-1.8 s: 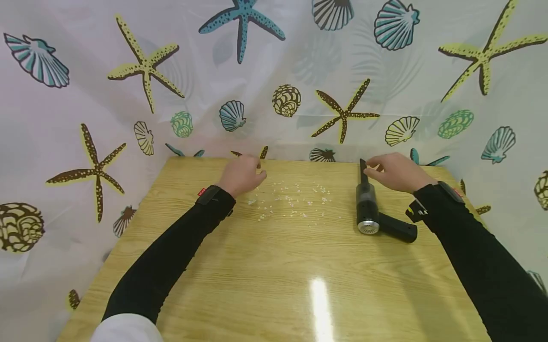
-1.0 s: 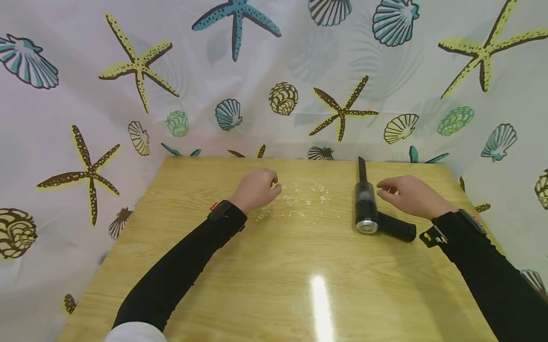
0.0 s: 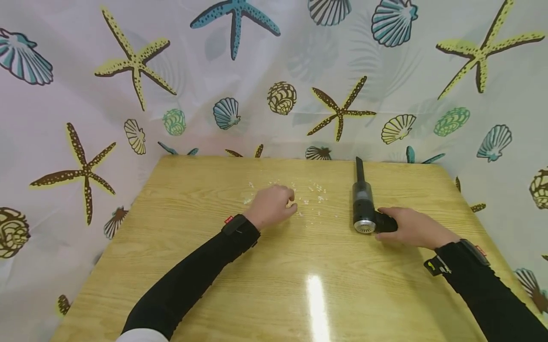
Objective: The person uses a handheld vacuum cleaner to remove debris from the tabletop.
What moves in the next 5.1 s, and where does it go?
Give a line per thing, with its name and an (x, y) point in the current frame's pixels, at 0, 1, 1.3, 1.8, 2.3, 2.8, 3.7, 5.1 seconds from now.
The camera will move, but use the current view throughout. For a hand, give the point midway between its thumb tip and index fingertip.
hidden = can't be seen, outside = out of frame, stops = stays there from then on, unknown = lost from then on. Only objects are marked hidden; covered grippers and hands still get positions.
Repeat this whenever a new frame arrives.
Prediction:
black handheld vacuum cleaner: (364, 206) (364, 206) (366, 206) (370, 202) (370, 202) (366, 203) (387, 217) (412, 231)
left hand: (294, 202) (299, 208) (300, 207) (304, 200) (316, 183) (339, 191) (379, 211) (403, 224)
right hand: (373, 221) (372, 218) (376, 216) (379, 217) (378, 217) (371, 216) (385, 225) (408, 243)

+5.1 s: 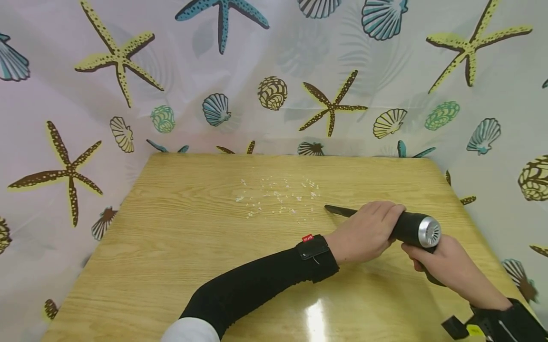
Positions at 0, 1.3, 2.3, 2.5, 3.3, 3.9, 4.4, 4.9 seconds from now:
black handheld vacuum cleaner: (402, 226) (398, 229) (391, 229) (389, 228) (387, 226) (389, 227) (388, 227) (378, 227)
left hand: (394, 219) (389, 221) (380, 221) (378, 221) (375, 219) (376, 220) (376, 220) (366, 219)
right hand: (399, 238) (394, 240) (387, 240) (384, 238) (381, 237) (385, 238) (384, 238) (373, 237)

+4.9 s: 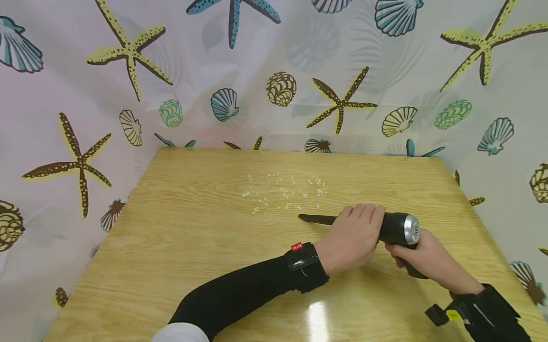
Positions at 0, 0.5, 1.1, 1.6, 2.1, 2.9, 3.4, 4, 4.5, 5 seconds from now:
black handheld vacuum cleaner: (386, 226) (378, 225) (381, 224) (385, 223) (382, 222) (398, 225) (399, 223) (392, 219) (384, 218) (378, 216)
right hand: (381, 236) (375, 235) (377, 233) (380, 233) (377, 233) (393, 235) (394, 233) (386, 225) (379, 227) (373, 226)

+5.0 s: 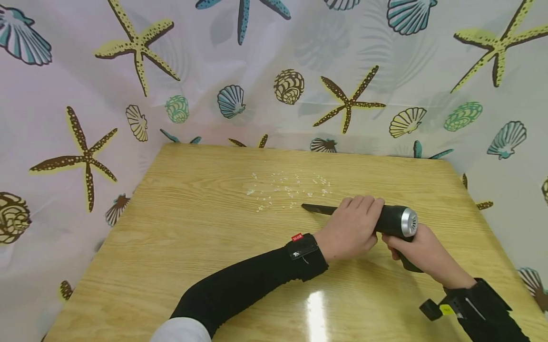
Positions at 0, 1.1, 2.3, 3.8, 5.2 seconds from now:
black handheld vacuum cleaner: (384, 218) (376, 215) (374, 215) (361, 212) (347, 211)
left hand: (373, 213) (365, 212) (363, 211) (351, 210) (338, 208)
right hand: (380, 228) (372, 227) (371, 226) (359, 223) (345, 222)

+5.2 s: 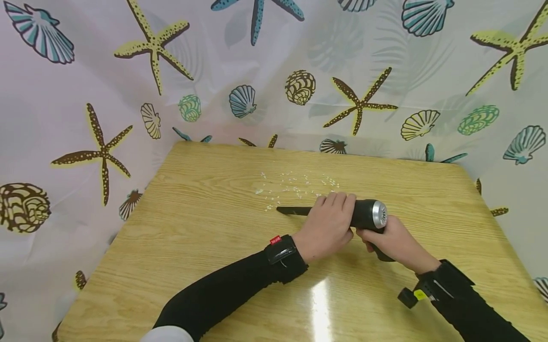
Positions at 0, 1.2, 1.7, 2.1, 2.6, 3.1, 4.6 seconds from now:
black handheld vacuum cleaner: (356, 213) (348, 210) (346, 210) (344, 209) (348, 210) (356, 213) (347, 206)
left hand: (347, 210) (339, 207) (336, 208) (335, 208) (338, 208) (347, 210) (338, 204)
right hand: (355, 223) (346, 223) (344, 222) (341, 222) (344, 221) (353, 224) (342, 217)

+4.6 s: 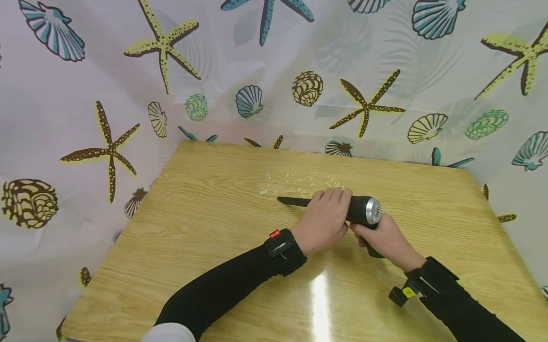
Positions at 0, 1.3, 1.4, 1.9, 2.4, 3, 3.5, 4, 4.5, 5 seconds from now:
black handheld vacuum cleaner: (353, 208) (348, 205) (347, 205) (347, 204) (348, 204) (344, 203) (340, 201) (338, 201) (335, 200) (332, 199)
left hand: (344, 206) (341, 204) (341, 203) (340, 202) (342, 202) (338, 201) (335, 200) (333, 199) (330, 197) (326, 198)
right hand: (348, 219) (343, 216) (343, 216) (343, 215) (344, 215) (340, 215) (337, 213) (335, 212) (332, 211) (330, 212)

